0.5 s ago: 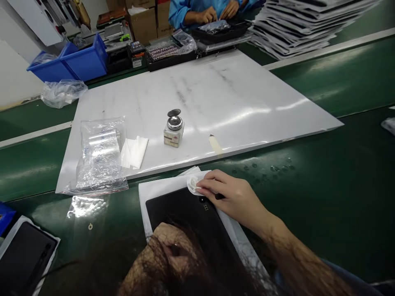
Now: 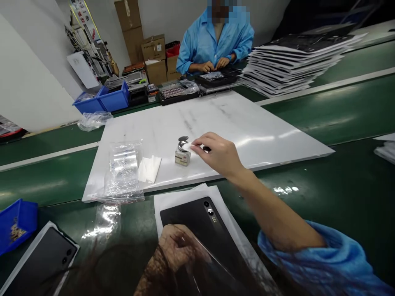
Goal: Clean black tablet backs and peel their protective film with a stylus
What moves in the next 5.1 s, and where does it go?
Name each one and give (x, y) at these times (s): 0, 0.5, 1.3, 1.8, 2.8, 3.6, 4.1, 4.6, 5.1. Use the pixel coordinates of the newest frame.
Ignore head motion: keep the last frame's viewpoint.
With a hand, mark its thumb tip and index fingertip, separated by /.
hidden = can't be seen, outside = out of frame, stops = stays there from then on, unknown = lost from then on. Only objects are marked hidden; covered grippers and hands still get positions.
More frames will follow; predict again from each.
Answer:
black tweezers (stylus-like tool): (206, 149) (230, 196) (258, 216) (273, 251) (241, 205) (238, 205) (239, 205) (262, 216) (278, 252)
clear plastic film sheet: hidden (212, 275) (213, 279) (214, 283) (214, 272) (218, 266) (217, 264) (217, 267) (217, 273)
small crumpled white wipe: (187, 147) (210, 184) (183, 145) stops
right hand: (193, 144)/(192, 147) (217, 187)/(212, 191) (284, 181)/(236, 206) (236, 249)/(254, 259) (222, 203)/(234, 208) (216, 200)/(228, 206) (217, 199)/(228, 206) (240, 213)/(251, 217) (248, 254)/(262, 267)

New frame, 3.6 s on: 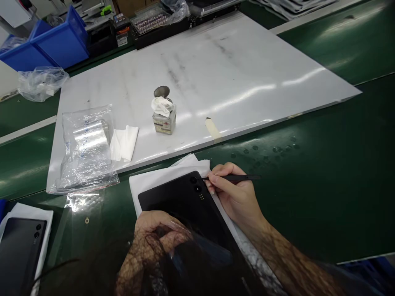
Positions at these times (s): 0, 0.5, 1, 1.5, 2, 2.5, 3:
black tweezers (stylus-like tool): (233, 178) (234, 178) (267, 196) (288, 245) (258, 209) (239, 186) (238, 187)
clear plastic film sheet: (202, 261) (202, 262) (201, 267) (201, 273) (198, 269) (201, 265) (203, 260)
right hand: (205, 175)/(219, 179) (206, 174)/(219, 179) (237, 194)/(249, 195) (245, 250)/(260, 260) unknown

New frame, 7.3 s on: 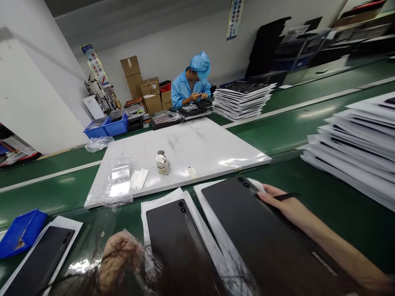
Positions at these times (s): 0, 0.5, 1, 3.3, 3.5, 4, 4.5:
black tweezers (stylus-like tool): (281, 197) (238, 170) (170, 159) (192, 186) (175, 158) (194, 199) (192, 232)
clear plastic film sheet: hidden (184, 240) (175, 238) (187, 248) (183, 246) (177, 244) (171, 246)
small crumpled white wipe: (161, 159) (161, 159) (162, 158) (176, 184) (162, 156) stops
black tablet: (268, 240) (252, 218) stops
white foam sheet: (262, 242) (249, 216) stops
right hand: (249, 192)/(249, 187) (223, 164)/(222, 169) (163, 154)/(163, 157) (179, 180)/(180, 184) (164, 155)/(165, 157) (179, 192)/(172, 188) (181, 233)/(176, 209)

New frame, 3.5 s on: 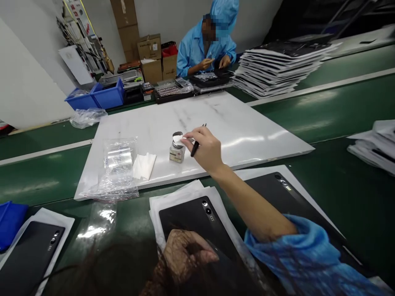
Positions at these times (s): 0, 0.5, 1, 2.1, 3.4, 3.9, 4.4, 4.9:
black tweezers (stylus-like tool): (197, 142) (242, 212) (238, 260) (252, 240) (238, 206) (236, 204) (236, 204) (265, 251)
clear plastic film sheet: (219, 271) (213, 270) (206, 277) (215, 277) (220, 270) (220, 268) (220, 270) (216, 274)
left hand: (214, 255)/(216, 255) (202, 242)/(202, 244) (203, 245)/(207, 238) (209, 250)/(211, 251) stops
right hand: (182, 138)/(181, 140) (212, 196)/(202, 189) (215, 253)/(207, 219) (219, 240)/(235, 247) (214, 199)/(228, 208) (214, 199)/(225, 205) (216, 198)/(225, 204) (231, 254)/(242, 259)

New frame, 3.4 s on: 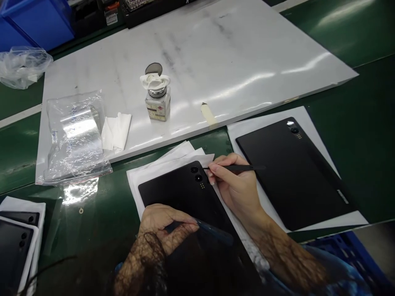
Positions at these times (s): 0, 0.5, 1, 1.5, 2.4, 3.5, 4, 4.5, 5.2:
black tweezers (stylus-like tool): (236, 168) (235, 166) (234, 167) (272, 229) (240, 176) (258, 182) (238, 188) (225, 193) (178, 171)
clear plastic film sheet: (207, 248) (207, 247) (207, 248) (202, 251) (205, 250) (207, 247) (205, 246) (206, 249) (171, 279)
left hand: (198, 224)/(198, 225) (197, 222)/(198, 224) (196, 223)/(197, 224) (195, 223)/(198, 224) (196, 222)/(196, 222) (198, 223)/(197, 224) (199, 221)/(200, 225) (198, 221)/(197, 225) (150, 239)/(154, 237)
right hand: (205, 163)/(222, 170) (206, 165)/(218, 168) (208, 163)/(219, 166) (222, 229)/(238, 240) (213, 174)/(227, 177) (227, 169)/(228, 171) unknown

